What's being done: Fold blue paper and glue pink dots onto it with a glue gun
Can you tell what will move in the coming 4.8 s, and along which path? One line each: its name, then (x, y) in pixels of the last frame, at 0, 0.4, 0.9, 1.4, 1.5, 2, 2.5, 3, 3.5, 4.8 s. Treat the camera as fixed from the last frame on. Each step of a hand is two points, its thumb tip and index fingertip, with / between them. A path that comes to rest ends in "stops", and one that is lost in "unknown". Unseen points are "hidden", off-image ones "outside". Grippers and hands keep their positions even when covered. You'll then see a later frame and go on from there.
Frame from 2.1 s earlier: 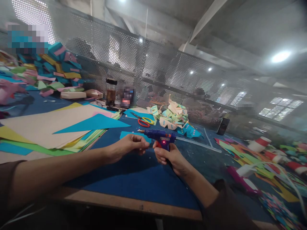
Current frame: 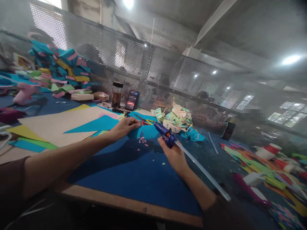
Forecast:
blue hot glue gun: (166, 135) (164, 137) (161, 141) stops
right hand: (159, 138)/(160, 140) (159, 141)/(161, 144) (157, 144)/(162, 149) (158, 146)/(161, 147) (158, 146)/(160, 147) (159, 146)/(161, 147) stops

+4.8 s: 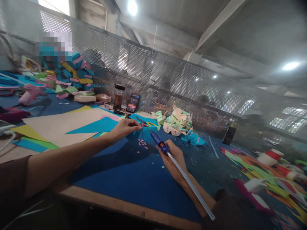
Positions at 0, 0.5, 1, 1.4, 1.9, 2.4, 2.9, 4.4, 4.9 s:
small folded blue paper cutout: (143, 133) (143, 133) (139, 126) (133, 123) (134, 125) (134, 125) (134, 126) (139, 136) (139, 136)
left hand: (143, 128)/(141, 130) (142, 128)/(140, 130) (138, 121)/(136, 123) (132, 120)/(130, 121) (133, 122)/(131, 123) (133, 122)/(132, 123) (133, 123)/(132, 124) (138, 129)/(137, 131) (139, 130)/(138, 131)
right hand: (161, 149)/(163, 150) (159, 146)/(163, 149) (159, 145)/(161, 149) (156, 150)/(157, 155) (156, 152)/(157, 154) (156, 152)/(158, 157) (156, 152)/(157, 156) (156, 149)/(160, 153) (159, 152)/(159, 151)

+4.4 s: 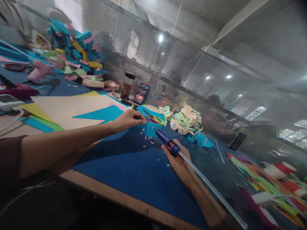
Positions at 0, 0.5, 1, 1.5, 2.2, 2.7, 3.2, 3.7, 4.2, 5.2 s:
right hand: (164, 146)/(167, 150) (166, 149)/(166, 149) (167, 152)/(166, 148) stops

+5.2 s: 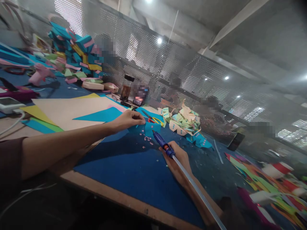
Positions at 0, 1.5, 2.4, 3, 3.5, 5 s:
blue hot glue gun: (164, 144) (165, 144) (165, 144) (166, 143) (169, 139) (161, 133)
small folded blue paper cutout: (145, 128) (145, 128) (145, 128) (144, 127) (141, 119) (138, 118)
left hand: (146, 122)/(144, 124) (147, 122)/(144, 124) (147, 123)/(145, 125) (146, 121)/(144, 123) (142, 115)/(139, 117) (139, 113)/(137, 115)
right hand: (165, 153)/(166, 152) (166, 152)/(167, 152) (165, 151)/(167, 152) (163, 148)/(167, 152) (162, 143)/(165, 151) (159, 136)/(161, 142)

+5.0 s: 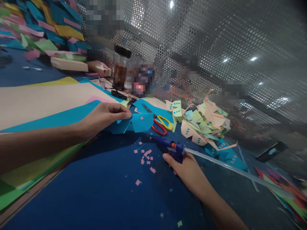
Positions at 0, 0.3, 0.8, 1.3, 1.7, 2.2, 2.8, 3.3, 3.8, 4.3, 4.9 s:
blue hot glue gun: (170, 146) (170, 146) (179, 152) (191, 189) (183, 193) (177, 202) (174, 206) (173, 204) (173, 203) (174, 202) (172, 202)
small folded blue paper cutout: (132, 123) (132, 123) (130, 122) (140, 149) (138, 155) (136, 154) (135, 157) (135, 159) (135, 159) (134, 160) (134, 162)
left hand: (134, 116)/(130, 118) (134, 116)/(130, 118) (131, 114)/(129, 116) (141, 139)/(138, 142) (139, 146)/(136, 146) (139, 146)/(135, 144) (138, 146)/(135, 144) (138, 149)/(134, 147) (138, 151)/(135, 147) (138, 151)/(134, 148) (138, 153)/(134, 149)
right hand: (165, 153)/(169, 162) (165, 153)/(169, 162) (168, 158)/(171, 167) (178, 199)/(183, 201) (182, 203)/(180, 194) (182, 211)/(178, 201) (178, 214)/(176, 202) (179, 210)/(176, 200) (179, 209)/(176, 199) (179, 209)/(177, 198) (177, 209)/(174, 200)

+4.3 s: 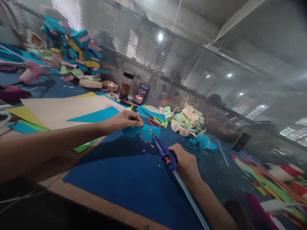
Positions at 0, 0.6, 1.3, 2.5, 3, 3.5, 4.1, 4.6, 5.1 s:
blue hot glue gun: (166, 155) (164, 155) (164, 155) (164, 155) (164, 154) (165, 154) (166, 152) (170, 148) (164, 141)
small folded blue paper cutout: (143, 132) (143, 132) (141, 130) (141, 130) (141, 129) (141, 129) (141, 129) (140, 127) (136, 117)
left hand: (145, 125)/(142, 127) (145, 126)/(142, 127) (144, 123)/(141, 125) (144, 123)/(141, 125) (144, 123)/(141, 125) (144, 123)/(141, 125) (144, 122)/(141, 125) (143, 121)/(140, 122) (137, 113)/(135, 115)

